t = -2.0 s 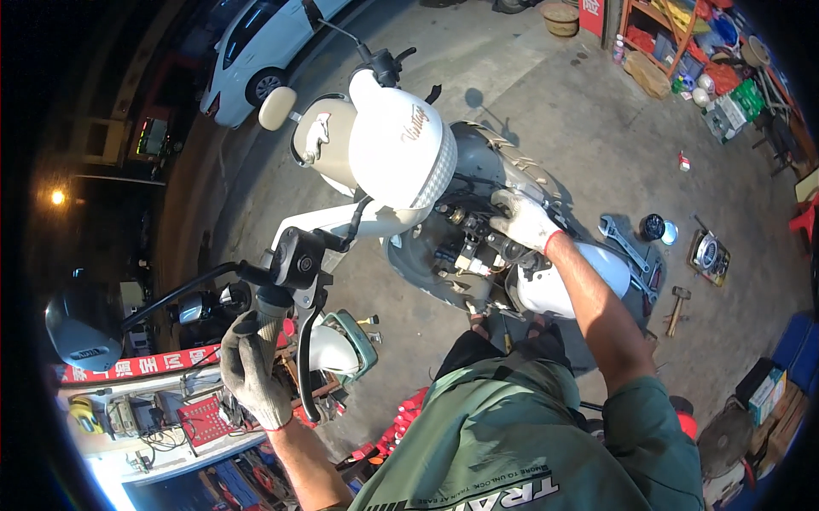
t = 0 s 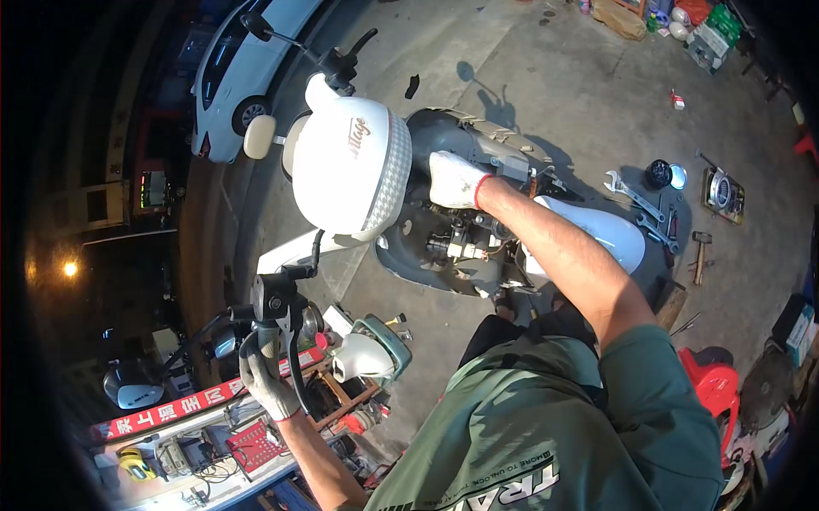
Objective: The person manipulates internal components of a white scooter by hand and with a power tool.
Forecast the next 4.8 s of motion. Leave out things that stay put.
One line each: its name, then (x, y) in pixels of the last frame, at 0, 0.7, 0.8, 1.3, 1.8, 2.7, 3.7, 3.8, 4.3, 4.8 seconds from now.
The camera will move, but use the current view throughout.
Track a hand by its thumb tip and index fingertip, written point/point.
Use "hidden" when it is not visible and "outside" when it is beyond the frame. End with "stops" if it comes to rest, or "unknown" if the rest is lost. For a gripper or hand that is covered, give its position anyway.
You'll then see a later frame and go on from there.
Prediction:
white scooter handlebar and steering assembly: (351, 169) (352, 167) (351, 168) (348, 171) (347, 173) (324, 206) (308, 204) (307, 203) (313, 203) (324, 195)
left hand: (247, 351)/(256, 335) (250, 349)/(256, 331) (249, 348)/(256, 331) (249, 348)/(256, 332) (249, 343)/(261, 330) (259, 307)/(263, 297) (258, 309)/(258, 302) (255, 312)/(256, 303) stops
right hand: (428, 185)/(421, 179) (416, 185)/(409, 170) (422, 190)/(417, 176) (412, 180)/(401, 164) (426, 191)/(411, 180) (421, 216)/(424, 185) (423, 215)/(425, 184) (424, 212)/(425, 183) (431, 218)/(434, 177) (645, 256)/(646, 256)

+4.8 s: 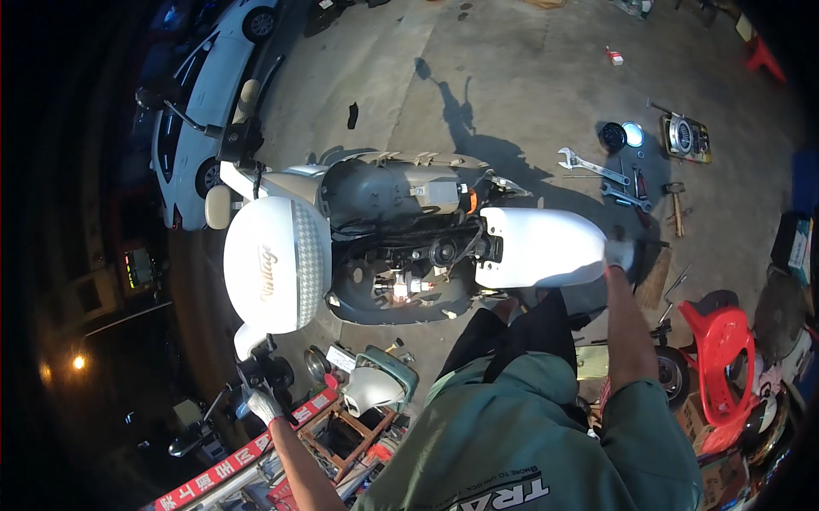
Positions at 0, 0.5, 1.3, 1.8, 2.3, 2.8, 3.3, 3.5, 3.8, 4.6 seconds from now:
white scooter handlebar and steering assembly: (276, 264) (282, 255) (284, 254) (285, 252) (282, 251) (269, 246) (271, 243) (271, 243) (271, 246) (275, 250)
left hand: (248, 379)/(248, 370) (248, 374)/(253, 373) (245, 371)/(255, 367) (245, 379)/(249, 372) (251, 376)/(256, 374) (237, 386)/(252, 394) stops
right hand: (611, 231)/(613, 230) (608, 238)/(603, 247) (606, 241)/(602, 249) (607, 239)/(607, 243) (606, 236)/(608, 240) (599, 216)/(599, 219) (365, 264)/(363, 274) (358, 244)/(359, 234) (367, 238)/(361, 229) (357, 255)/(359, 237)

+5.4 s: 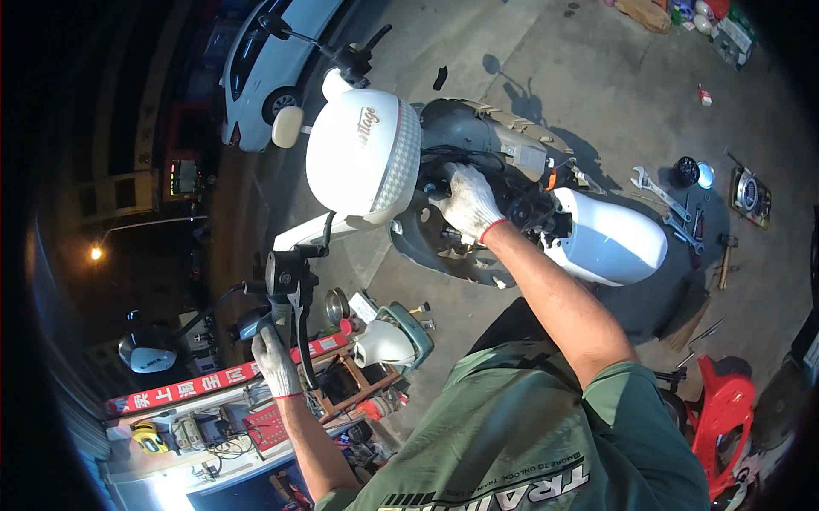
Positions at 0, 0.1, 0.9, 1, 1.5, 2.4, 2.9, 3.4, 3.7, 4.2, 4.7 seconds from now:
left hand: (261, 324)/(272, 317) (263, 326)/(273, 318) (327, 319)/(342, 312) (358, 313)/(373, 311) (428, 331)/(431, 331) (439, 281)/(443, 282) (510, 297)/(509, 302) (565, 320)/(565, 325) (599, 303)/(600, 307) (642, 304)/(646, 311) (683, 300)/(684, 306)
right hand: (438, 195)/(444, 177) (439, 199)/(447, 180) (479, 222)/(478, 211) (505, 230)/(505, 221) (616, 377)/(616, 382) (524, 412)/(525, 414) (651, 393)/(650, 390) (709, 330)/(704, 330) (752, 308)/(749, 306) (768, 223)/(767, 227) (715, 176)/(718, 178)

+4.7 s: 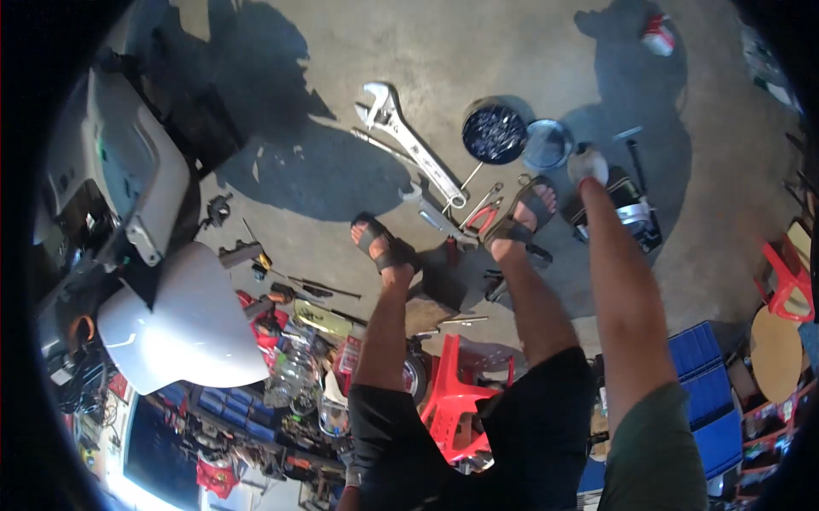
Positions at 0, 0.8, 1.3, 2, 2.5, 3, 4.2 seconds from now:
round grease tub lid: (546, 144) (520, 127) (494, 129) (498, 130) (498, 134) (498, 134) hidden
black grease tub: (494, 133) (494, 133) (494, 129) (509, 129) (515, 126) (515, 126) hidden
left hand: (369, 352)/(375, 354) (374, 230)/(377, 228) (378, 234)/(379, 231) (381, 236)/(380, 231) (379, 236)/(376, 228) (373, 388)/(373, 382) (313, 418)/(319, 405)
right hand: (575, 152)/(580, 155) (511, 145)/(521, 118) (485, 148)/(494, 123) (486, 158)/(499, 133) (474, 232)/(494, 235) (483, 278)/(478, 269) (249, 445)/(254, 438)

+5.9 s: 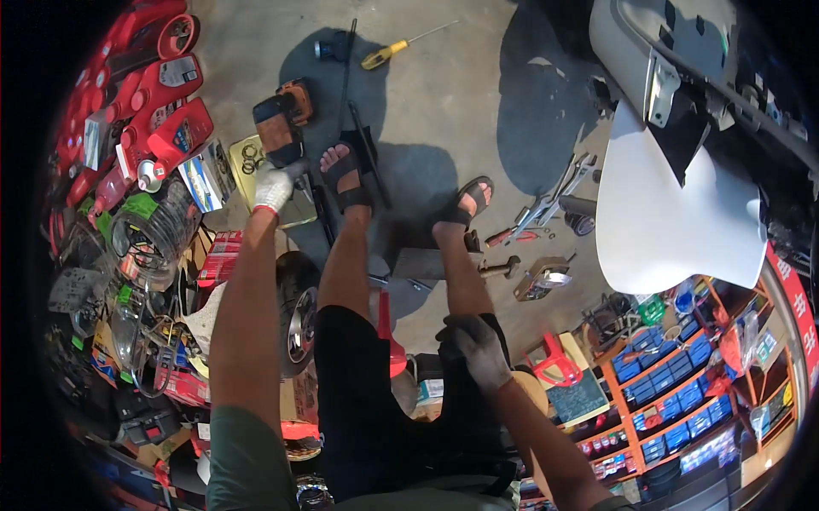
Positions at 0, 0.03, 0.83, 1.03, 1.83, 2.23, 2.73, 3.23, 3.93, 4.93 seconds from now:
orange and black impact wrench: (280, 125) (279, 125) (414, 262) (429, 251) (483, 249) (481, 318) (533, 457) (545, 442) (601, 397) (488, 327)
long steel socket: hidden hidden (352, 344) (358, 311) (287, 161) (296, 166) (296, 166) (296, 166) hidden hidden
steel socket: hidden hidden hidden hidden hidden (348, 253) (459, 450) (531, 458) (661, 408) (524, 300)
left hand: (306, 161)/(302, 169) (303, 160)/(299, 168) (382, 325)/(366, 306) (369, 308)/(346, 297) (288, 166)/(278, 165) (362, 267)/(357, 228) (459, 448)/(490, 426) (535, 465)/(566, 418) (670, 401)/(668, 388) (530, 235)/(530, 225)
right hand: (458, 333)/(450, 325) (457, 328)/(448, 320) (434, 287)/(429, 263) (447, 284)/(442, 260) (472, 271)/(473, 258) (467, 351)/(470, 325) (516, 502)/(550, 457) (527, 491)/(562, 459) (615, 439)/(631, 422) (522, 334)/(523, 324)

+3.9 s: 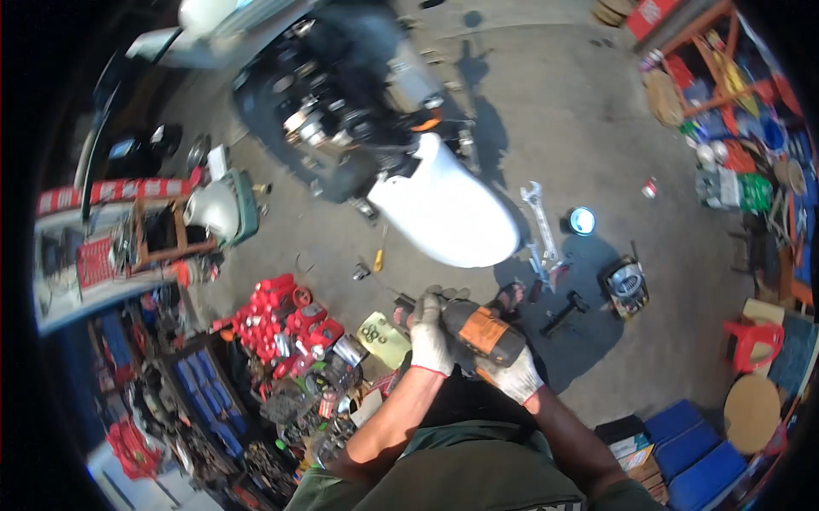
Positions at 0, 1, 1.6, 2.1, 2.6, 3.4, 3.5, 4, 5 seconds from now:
orange and black impact wrench: (481, 335) (543, 342) (535, 337) (587, 341) (547, 263) (328, 108) (336, 112) (355, 117) (364, 95)
steel socket: (433, 304) (552, 318) (556, 315) (574, 268) (492, 198) (295, 72) (302, 74) (318, 75) (325, 61)
small steel spanner: hidden (562, 261) (561, 269) (514, 251) (340, 251) hidden hidden hidden hidden
left hand: (429, 295)/(441, 289) (554, 271)/(549, 265) (559, 275)/(556, 267) (500, 268)/(500, 261) (348, 286)/(351, 274) (299, 98)/(305, 97) (294, 96)/(304, 97) (292, 86)/(300, 87) (275, 72)/(286, 72)
right hand: (477, 357)/(477, 334) (529, 341)/(529, 334) (526, 334)/(523, 329) (564, 347)/(562, 342) (520, 293)/(525, 268) (313, 146)/(331, 119) (320, 147)/(339, 118) (337, 153)/(360, 120) (351, 137)/(366, 110)

